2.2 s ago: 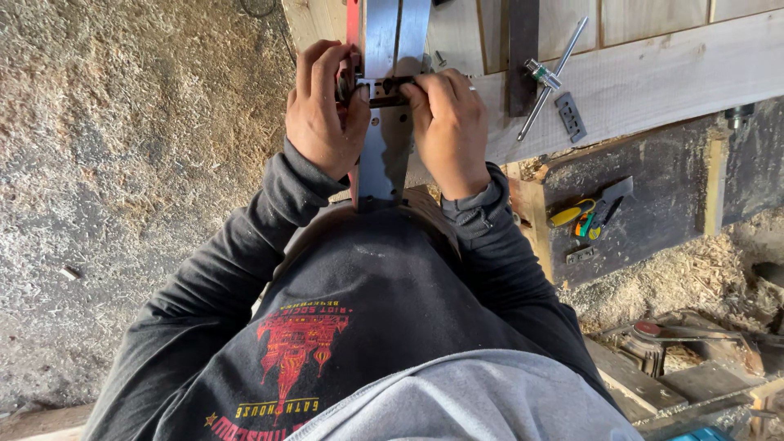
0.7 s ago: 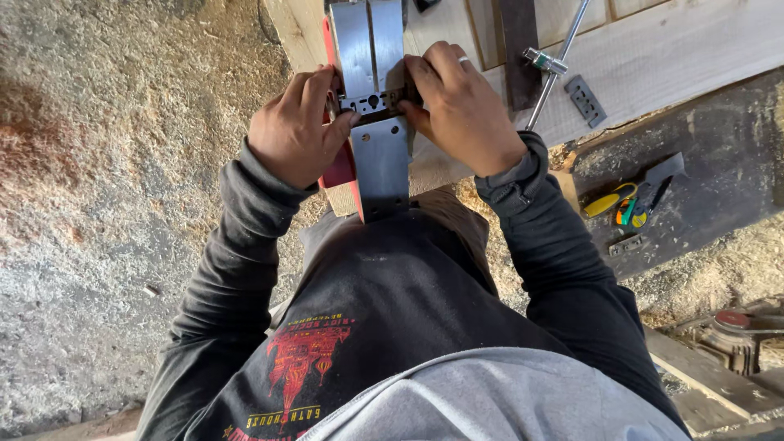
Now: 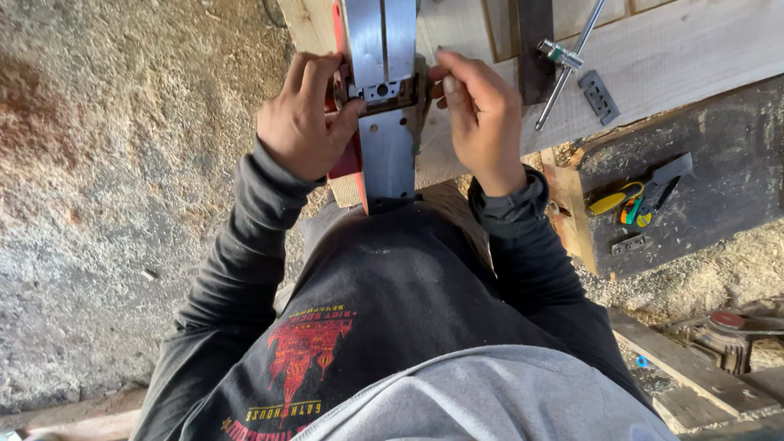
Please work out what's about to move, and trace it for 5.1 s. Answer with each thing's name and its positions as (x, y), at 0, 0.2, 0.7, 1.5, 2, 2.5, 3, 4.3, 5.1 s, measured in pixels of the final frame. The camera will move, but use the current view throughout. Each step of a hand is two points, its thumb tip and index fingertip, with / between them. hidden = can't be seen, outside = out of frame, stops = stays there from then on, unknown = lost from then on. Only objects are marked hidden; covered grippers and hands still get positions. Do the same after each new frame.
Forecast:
left hand: (357, 103)/(335, 57) (357, 101)/(336, 56) (359, 98)/(341, 54) (358, 96)/(338, 51) (358, 96)/(340, 51) (358, 95)/(337, 49) (356, 92)/(335, 46) stops
right hand: (442, 80)/(439, 55) (418, 96)/(431, 83) (421, 91)/(421, 76) (407, 86)/(420, 82) (401, 82)/(428, 80) (404, 86)/(413, 76) (396, 76)/(406, 66) (409, 88)/(409, 72) (402, 84)/(413, 78)

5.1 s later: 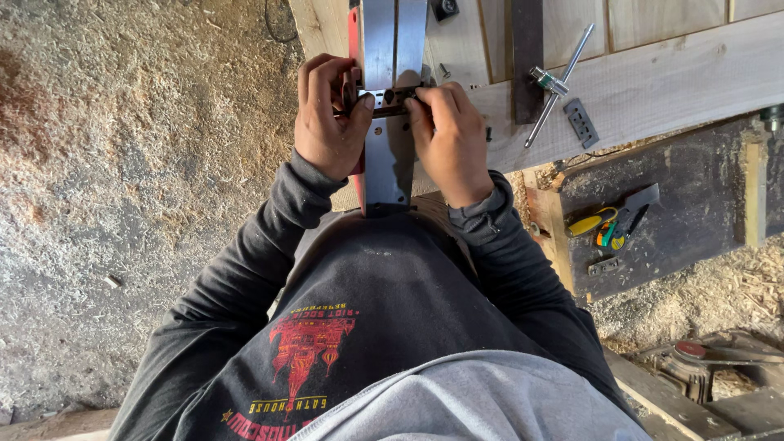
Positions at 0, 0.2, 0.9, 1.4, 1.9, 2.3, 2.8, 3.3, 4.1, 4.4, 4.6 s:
right hand: (410, 102)/(421, 97) (407, 96)/(424, 98) (401, 104)/(429, 89) (402, 108)/(437, 99) (412, 115)/(426, 99) (414, 118)/(430, 105) (418, 109)/(429, 98) (414, 102)/(431, 100) (418, 102)/(424, 89) (417, 97)/(424, 89) (419, 93)/(432, 90)

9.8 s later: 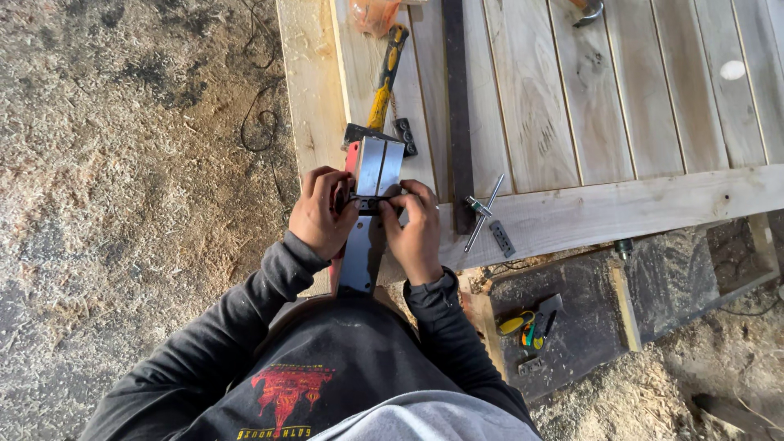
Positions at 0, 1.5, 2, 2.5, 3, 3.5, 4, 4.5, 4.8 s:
small dark bolt: hidden (427, 210) (408, 207) (369, 213) (363, 210) hidden hidden hidden hidden
right hand: (385, 204)/(395, 205) (426, 212)/(429, 202) (417, 209)/(420, 206) (373, 217)/(374, 206) (375, 215)/(368, 205) (370, 210)/(372, 204) (360, 201)/(372, 204) (358, 196)/(373, 206) (357, 193)/(373, 205)

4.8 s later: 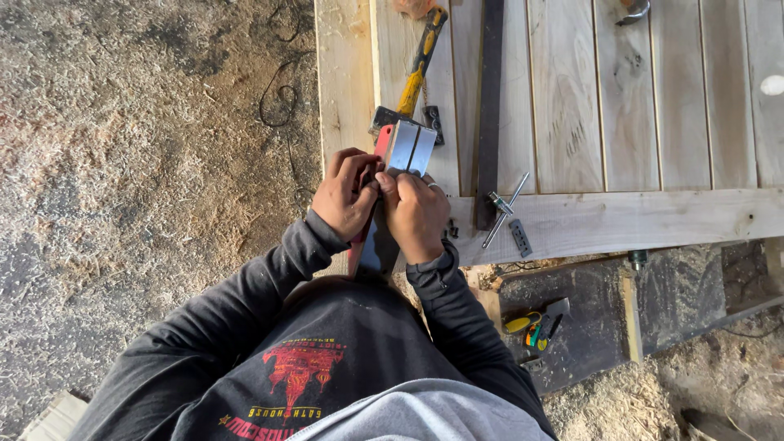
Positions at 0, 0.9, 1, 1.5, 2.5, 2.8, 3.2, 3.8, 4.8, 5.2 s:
small dark bolt: hidden hidden hidden hidden (425, 204) (423, 206) (413, 204) (382, 203) hidden hidden
left hand: (373, 185)/(372, 157) (373, 185)/(373, 157) (373, 184)/(372, 157) (371, 185)/(373, 156) (367, 191)/(367, 163) (362, 194)/(363, 165) (358, 198)/(360, 166) (358, 201)/(363, 166) (370, 206)/(372, 170) (378, 208)/(376, 172)
right hand: (381, 174)/(394, 187) (383, 183)/(394, 183) (389, 190)/(394, 180) (386, 185)/(393, 189) (434, 210)/(434, 200) (429, 212)/(431, 201) (415, 211)/(417, 202) (386, 207)/(389, 197) (387, 204)/(396, 202) (384, 196)/(407, 208)

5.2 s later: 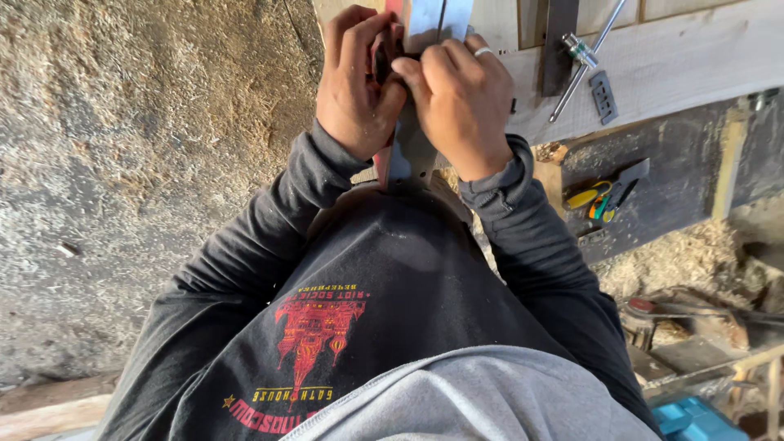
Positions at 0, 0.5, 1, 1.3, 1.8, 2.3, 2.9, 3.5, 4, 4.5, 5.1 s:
red and silver electric planer: (414, 74) (421, 62) (417, 59) (411, 57) (410, 57) (412, 46) (412, 41) (406, 49) stops
left hand: (393, 78)/(380, 18) (394, 65)/(385, 6) (386, 49)/(382, 5) (383, 38)/outside (384, 27)/outside (393, 16)/outside (406, 14)/outside (374, 5)/outside (368, 5)/outside (372, 5)/outside (383, 8)/outside
right hand: (398, 58)/(434, 72) (419, 64)/(435, 58) (425, 65)/(428, 52) (416, 52)/(419, 46) (410, 43)/(418, 33) (413, 15)/(431, 22) (423, 21)/(442, 19) (408, 24)/(423, 2) (405, 21)/(416, 12) (398, 27)/(409, 19) (404, 16)/(423, 29)

